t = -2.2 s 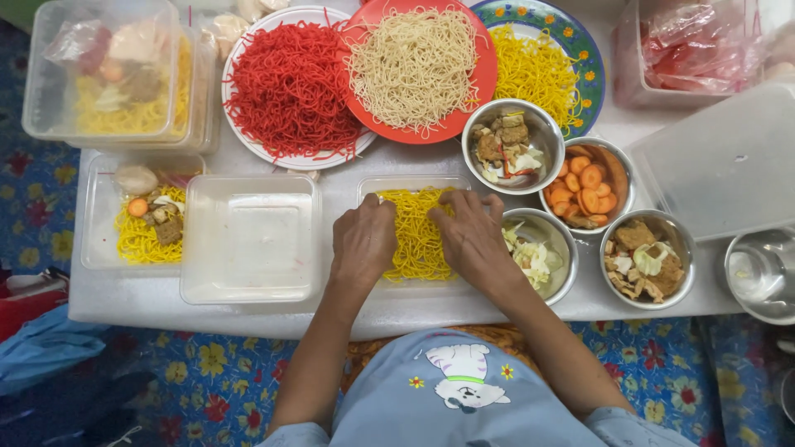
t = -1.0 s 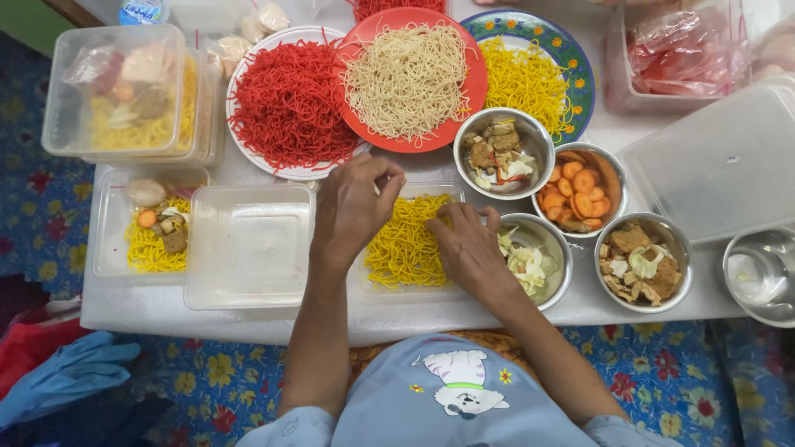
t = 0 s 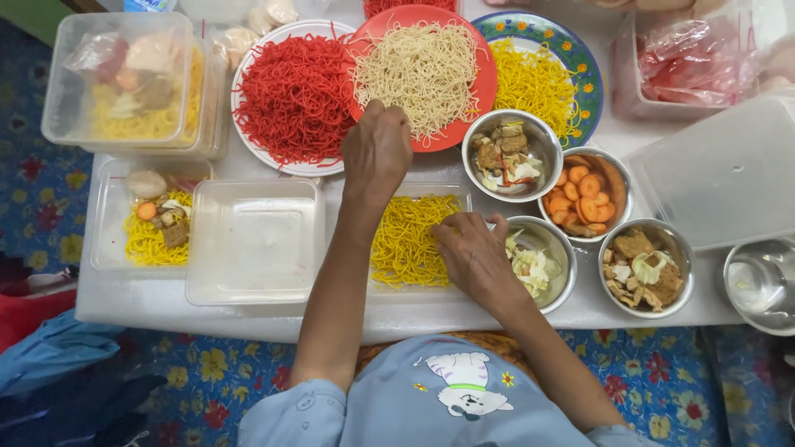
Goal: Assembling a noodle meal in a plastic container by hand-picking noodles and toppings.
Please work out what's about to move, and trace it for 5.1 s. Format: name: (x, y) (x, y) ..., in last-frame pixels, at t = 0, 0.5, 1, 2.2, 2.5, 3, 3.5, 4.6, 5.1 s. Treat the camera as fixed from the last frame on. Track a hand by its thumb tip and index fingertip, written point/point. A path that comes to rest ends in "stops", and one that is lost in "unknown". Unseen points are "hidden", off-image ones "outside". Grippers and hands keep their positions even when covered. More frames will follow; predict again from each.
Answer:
left hand: (402, 128)/(402, 130) (405, 112)/(399, 112) (399, 112)/(394, 115) (391, 221)/(393, 211) (387, 254)/(377, 239) (393, 238)/(391, 223) (392, 247)/(400, 240) (388, 259)/(391, 255) (398, 225)/(396, 215)
right hand: (442, 246)/(435, 236) (442, 245)/(439, 237) (443, 247)/(440, 237) (445, 249)/(438, 236) (434, 266)/(432, 243) (447, 247)/(431, 225) (460, 244)/(457, 231) (440, 269)/(438, 257) (441, 259)/(439, 245)

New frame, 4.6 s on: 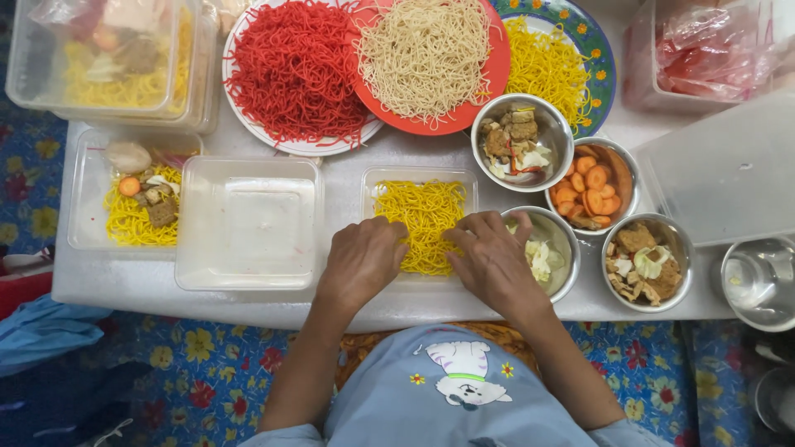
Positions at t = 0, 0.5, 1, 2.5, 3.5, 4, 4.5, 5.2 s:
left hand: (399, 245)/(402, 240) (411, 208)/(408, 198) (404, 212)/(411, 204) (385, 212)/(394, 212) (362, 225)/(378, 211) (376, 228)/(389, 212) (387, 239)/(387, 239) (388, 224)/(395, 201)

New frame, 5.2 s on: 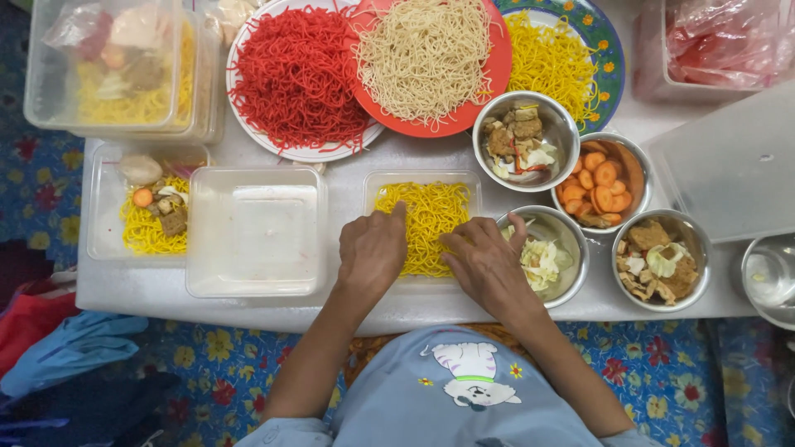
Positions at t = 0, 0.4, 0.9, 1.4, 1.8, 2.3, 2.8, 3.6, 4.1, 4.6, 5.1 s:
left hand: (388, 230)/(396, 207) (371, 226)/(378, 205) (420, 222)/(426, 211) (396, 243)/(404, 241) (420, 242)/(433, 238) (397, 251)/(407, 249) (395, 259)/(401, 260) (419, 233)/(426, 237) (436, 261)/(446, 269) (390, 245)/(403, 244) (388, 241)/(390, 245)
right hand: (447, 257)/(444, 243) (447, 250)/(446, 239) (449, 252)/(448, 240) (448, 259)/(449, 247) (450, 248)/(447, 243) (458, 260)/(454, 251) (460, 267)/(455, 251) (473, 249)/(465, 238) (476, 248)/(469, 238) (466, 253)/(459, 245) (462, 253)/(450, 252)

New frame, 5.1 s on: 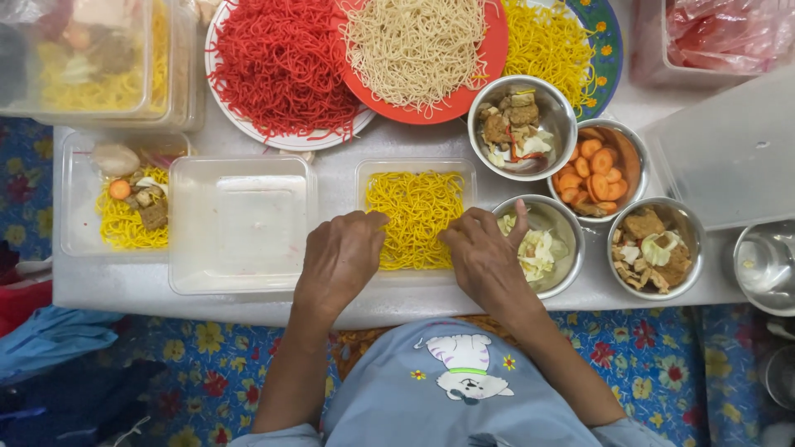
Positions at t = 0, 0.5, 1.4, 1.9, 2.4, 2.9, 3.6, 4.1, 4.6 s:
left hand: (380, 231)/(381, 234) (385, 248)/(394, 246) (384, 220)/(398, 214) (406, 205)/(428, 189) (415, 196)/(430, 188) (397, 210)/(413, 199) (362, 216)/(380, 189) (378, 211)/(402, 190) (382, 242)/(398, 245)
right hand: (456, 241)/(444, 240) (449, 238)/(429, 233) (455, 237)/(434, 229) stops

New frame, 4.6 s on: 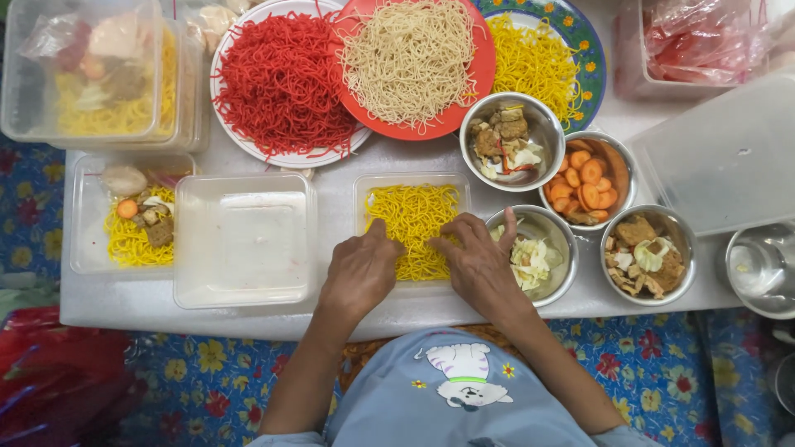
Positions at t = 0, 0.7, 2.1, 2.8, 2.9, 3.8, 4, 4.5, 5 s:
left hand: (381, 255)/(396, 259) (390, 258)/(397, 260) (391, 260)/(396, 261) (368, 266)/(376, 256) (364, 248)/(374, 242) (376, 229)/(393, 211) (366, 238)/(381, 219) (363, 251)/(381, 240) (371, 242)/(392, 225)
right hand: (452, 250)/(432, 244) (423, 267)/(431, 263) (443, 263)/(444, 253) (434, 272)/(436, 260) (435, 262)/(433, 249) (431, 237)/(425, 219) (431, 237)/(423, 218) (432, 248)/(426, 233) (430, 251)/(425, 238)

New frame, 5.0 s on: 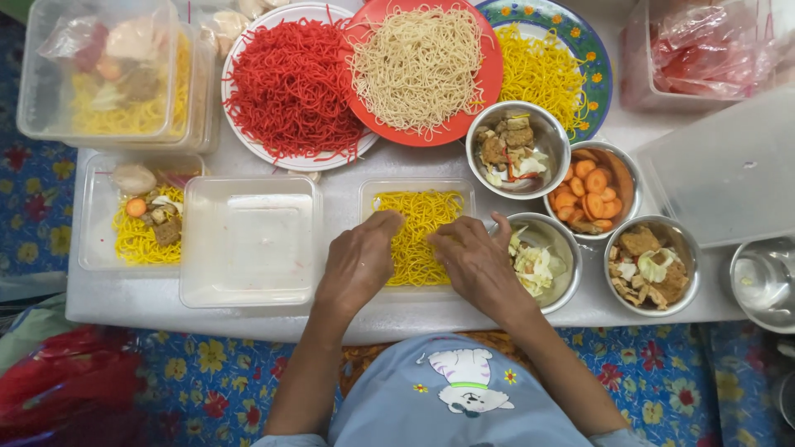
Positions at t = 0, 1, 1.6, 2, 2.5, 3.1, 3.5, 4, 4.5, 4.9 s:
left hand: (380, 243)/(402, 228) (387, 252)/(409, 253) (383, 246)/(391, 244) (385, 244)/(395, 241) (389, 238)/(408, 227) (385, 233)/(406, 211) (383, 241)/(408, 223) (378, 248)/(405, 233) (370, 253)/(393, 243) (376, 254)/(396, 240)
right hand: (438, 255)/(433, 241) (446, 256)/(429, 247) (446, 258)/(436, 253) (446, 256)/(435, 242) (445, 243)/(433, 220) (444, 241)/(428, 222) (444, 244)/(429, 227) (449, 250)/(435, 241) (453, 263)/(449, 258) (450, 264)/(442, 258)

